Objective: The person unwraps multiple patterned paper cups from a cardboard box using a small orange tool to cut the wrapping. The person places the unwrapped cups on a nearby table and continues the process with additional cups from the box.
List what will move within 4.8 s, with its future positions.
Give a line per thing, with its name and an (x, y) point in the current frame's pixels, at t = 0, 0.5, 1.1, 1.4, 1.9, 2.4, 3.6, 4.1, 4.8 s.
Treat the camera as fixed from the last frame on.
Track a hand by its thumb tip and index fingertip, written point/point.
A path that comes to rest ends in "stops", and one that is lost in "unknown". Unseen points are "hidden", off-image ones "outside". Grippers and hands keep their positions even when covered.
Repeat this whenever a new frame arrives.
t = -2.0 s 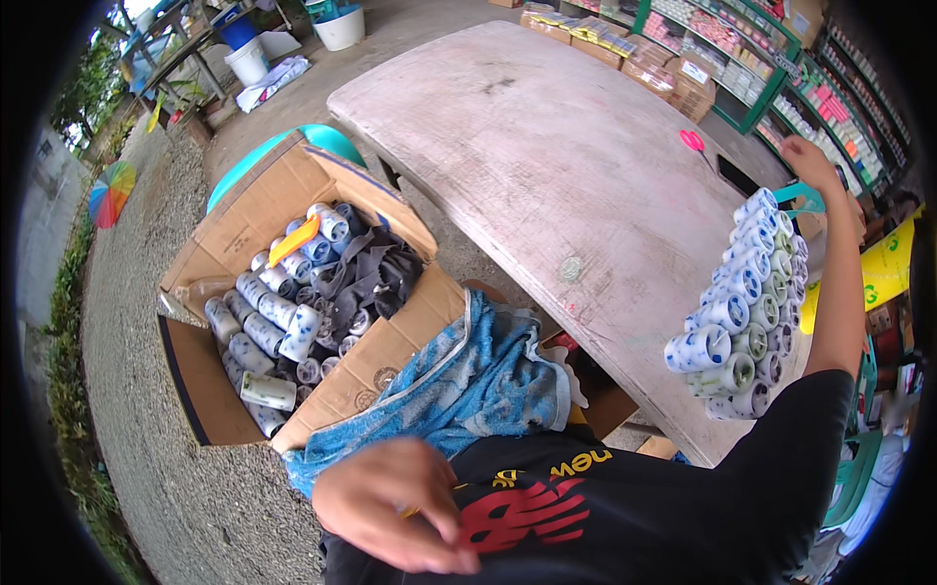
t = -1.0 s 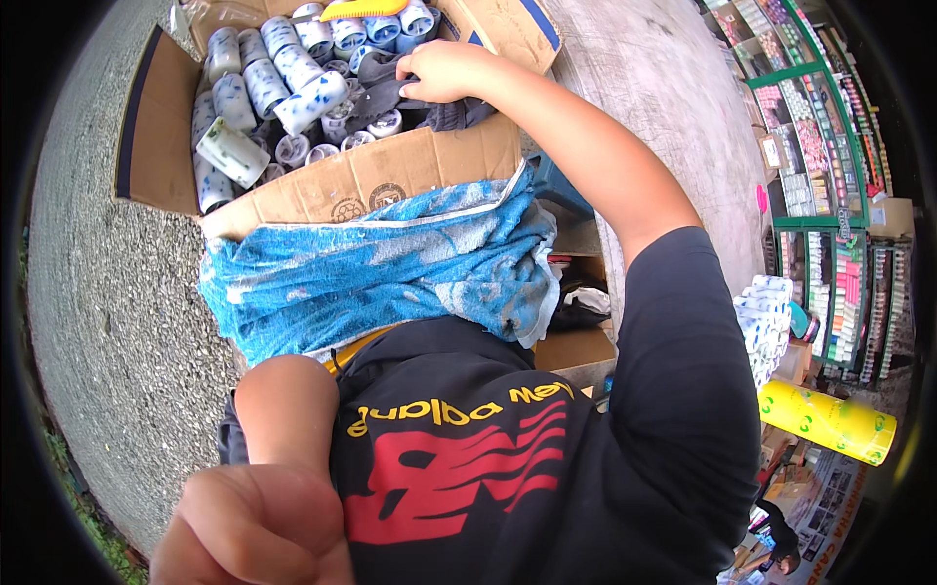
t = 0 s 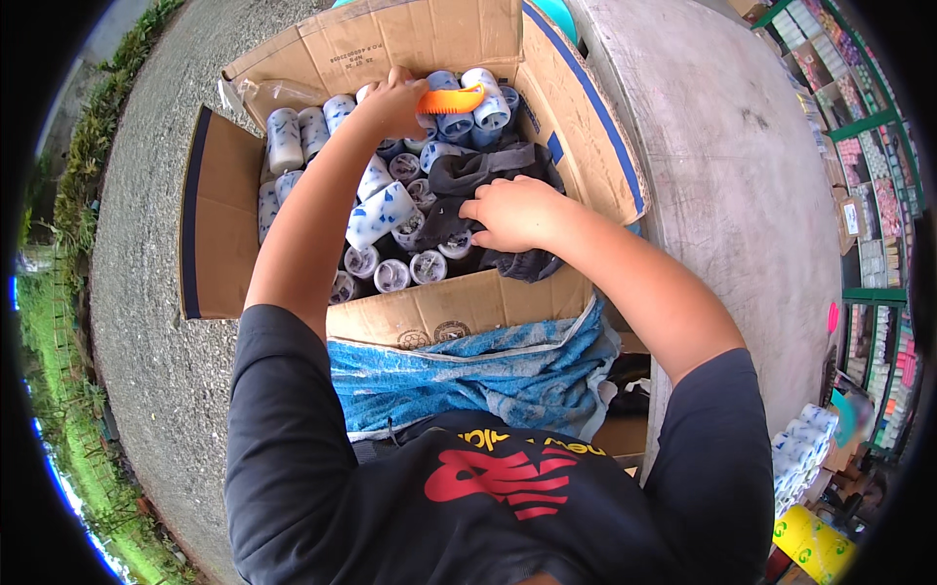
orange utility knife: (447, 101) (363, 183) (401, 167) (405, 188) (440, 171) (480, 166) (509, 135) (501, 139) (491, 138)
blue-patterned white cup: (372, 175) (372, 175) (372, 175) (372, 175) (372, 175) (361, 147) (355, 115) stops
blue-patterned white cup: (402, 117) (402, 117) (402, 117) (402, 117) (402, 117) (402, 117) (402, 117) (409, 93) hidden
dark gray cloth: (495, 202) (500, 207) (502, 211) (522, 162) stops
left hand: (416, 141)/(424, 90) (308, 209)/(312, 159) (367, 234)/(387, 174) (379, 222)/(394, 205) (358, 148)/(344, 122) (373, 170)/(371, 100) (421, 149)/(428, 137) (414, 143)/(414, 126) (402, 153)/(400, 119)
right hand: (481, 244)/(472, 216) (478, 247)/(474, 221) (461, 209)/(454, 182) (449, 210)/(425, 164) (429, 171)/(445, 160) (452, 145)/(467, 145) (492, 112)/(505, 124) (480, 124)/(499, 123) (467, 126)/(494, 124)

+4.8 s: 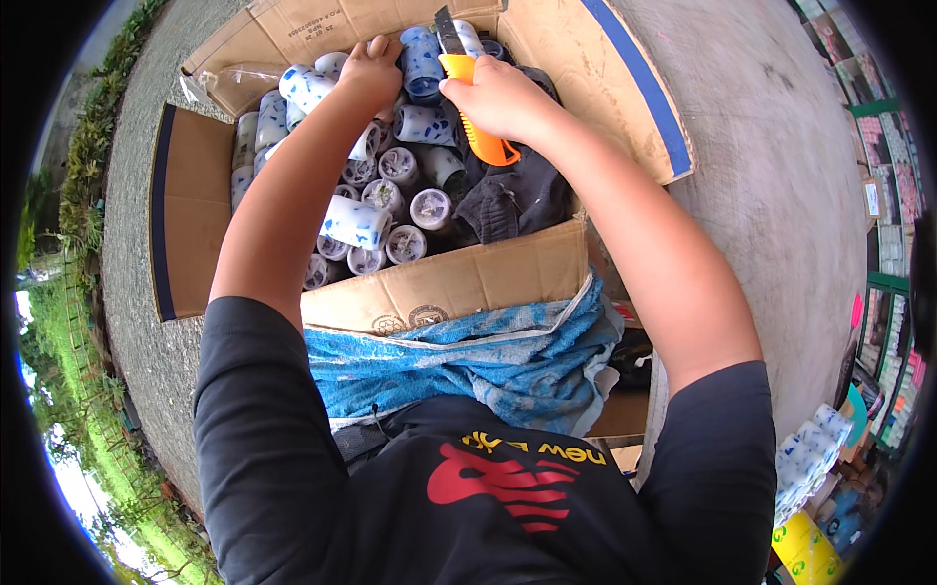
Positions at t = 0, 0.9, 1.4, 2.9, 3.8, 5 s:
orange utility knife: (470, 97) (410, 150) (424, 186) (420, 203) (461, 144) (422, 191)
green-patterned white cup: hidden (378, 183) (348, 228) (358, 232) (376, 245) (347, 234)
left hand: (382, 121)/(378, 85) (400, 216)/(365, 165) (384, 243)/(336, 202) (389, 252)/(357, 207) (396, 253)/(347, 213) (382, 246)/(333, 209)
right hand: (442, 86)/(477, 81) (367, 153)/(377, 138) (439, 201)/(418, 180) (408, 210)/(416, 184) (458, 156)/(466, 151) (439, 178)/(446, 174)

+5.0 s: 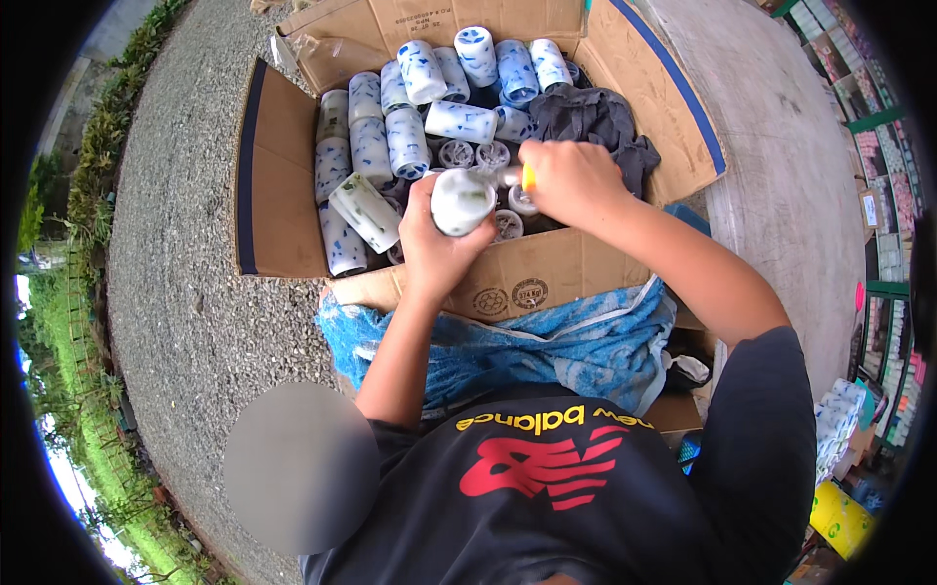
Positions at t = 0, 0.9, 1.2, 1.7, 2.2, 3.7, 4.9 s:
orange utility knife: (523, 175) (583, 114) (579, 121) (586, 119) (588, 127) (561, 178) (585, 176)
green-patterned white cup: (461, 202) (331, 133) stops
green-patterned white cup: hidden hidden hidden hidden (524, 133) (521, 192) (528, 188)
left hand: (493, 217)/(449, 177) (523, 164)/(528, 162) (522, 165)/(523, 163) (528, 164)/(537, 160) (518, 154)/(509, 109) (523, 219)/(507, 167) (532, 217)/(511, 164)
right hand: (541, 165)/(545, 163) (581, 121)/(588, 118) (576, 125)/(585, 121) (580, 123)/(585, 120) (574, 128)/(571, 119) (554, 177)/(550, 164) (560, 178)/(563, 176)

